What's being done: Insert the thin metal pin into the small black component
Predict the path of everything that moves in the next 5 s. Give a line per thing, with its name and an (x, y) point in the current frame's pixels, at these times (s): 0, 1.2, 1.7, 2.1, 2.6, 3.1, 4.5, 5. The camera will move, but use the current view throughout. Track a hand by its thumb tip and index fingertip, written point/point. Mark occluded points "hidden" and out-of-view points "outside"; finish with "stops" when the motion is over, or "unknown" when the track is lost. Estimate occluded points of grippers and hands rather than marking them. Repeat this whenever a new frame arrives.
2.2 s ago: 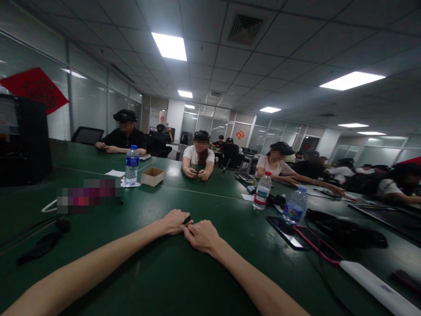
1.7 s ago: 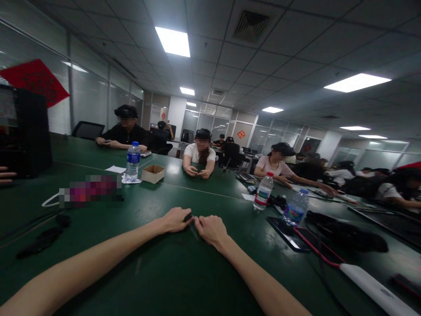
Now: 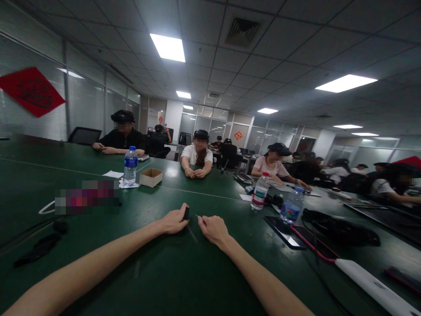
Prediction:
thin metal pin: (197, 216) (193, 225) (196, 215) (194, 212) (195, 216) (195, 218) (194, 225) (204, 211)
left hand: (188, 220)/(189, 213) (192, 227)/(189, 221) (190, 222)/(190, 220) (190, 219)/(188, 217) (190, 216)/(184, 218) (191, 218)/(187, 217) (189, 220)/(186, 220) (188, 210)/(180, 212)
right hand: (198, 217)/(203, 227) (196, 228)/(194, 220) (199, 219)/(198, 215) (200, 218)/(199, 217) (199, 218)/(202, 223) (198, 219)/(202, 226) (197, 226)/(205, 232) (205, 213)/(208, 224)

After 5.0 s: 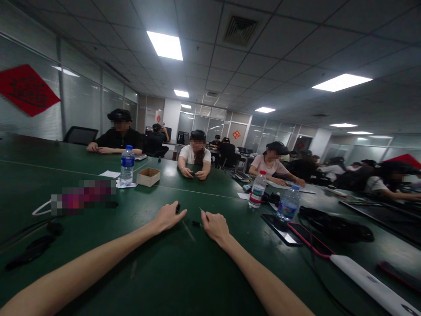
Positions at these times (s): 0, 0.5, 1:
small black component: (178, 208) (182, 211) (193, 220)
left hand: (185, 209)/(178, 211) (187, 211)/(185, 211) (194, 227)/(195, 222)

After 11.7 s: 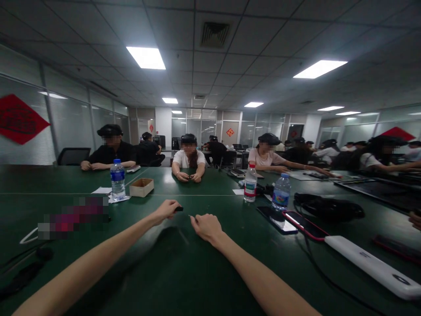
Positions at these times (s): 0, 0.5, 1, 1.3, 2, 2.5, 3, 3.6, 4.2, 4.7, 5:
small black component: (179, 208) (184, 213) (184, 212) (184, 212) (184, 216) stops
thin metal pin: (190, 216) (191, 214) (192, 213) (192, 212) (191, 215) (181, 226) (188, 214) (188, 214) (188, 215) (187, 217) (179, 224)
right hand: (191, 217)/(198, 223) (192, 215)/(199, 222) (192, 216)/(199, 224) (193, 214)/(200, 223) (192, 216)/(199, 223) (183, 225)/(192, 228) (188, 216)/(195, 223) (189, 215)/(196, 223) (188, 217)/(195, 225) (187, 218)/(195, 225) (180, 226)/(190, 229)

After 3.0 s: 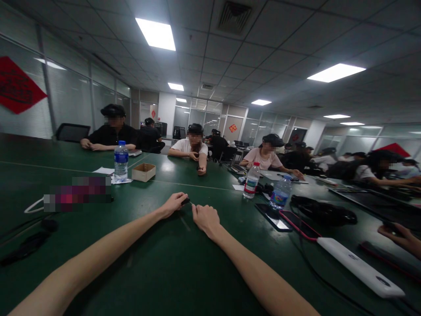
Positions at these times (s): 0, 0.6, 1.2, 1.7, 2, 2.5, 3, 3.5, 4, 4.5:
thin metal pin: (191, 204) (191, 203) (192, 205) (191, 206) (183, 212) (191, 204) (192, 204) (186, 208) (192, 204) (191, 205)
right hand: (193, 205)/(198, 212) (194, 205)/(198, 212) (192, 206)/(197, 214) (192, 207)/(198, 215) (184, 213)/(192, 218) (192, 205)/(197, 212) (193, 205)/(197, 214) (190, 209)/(196, 214) (194, 206)/(199, 213) (193, 205)/(198, 213)

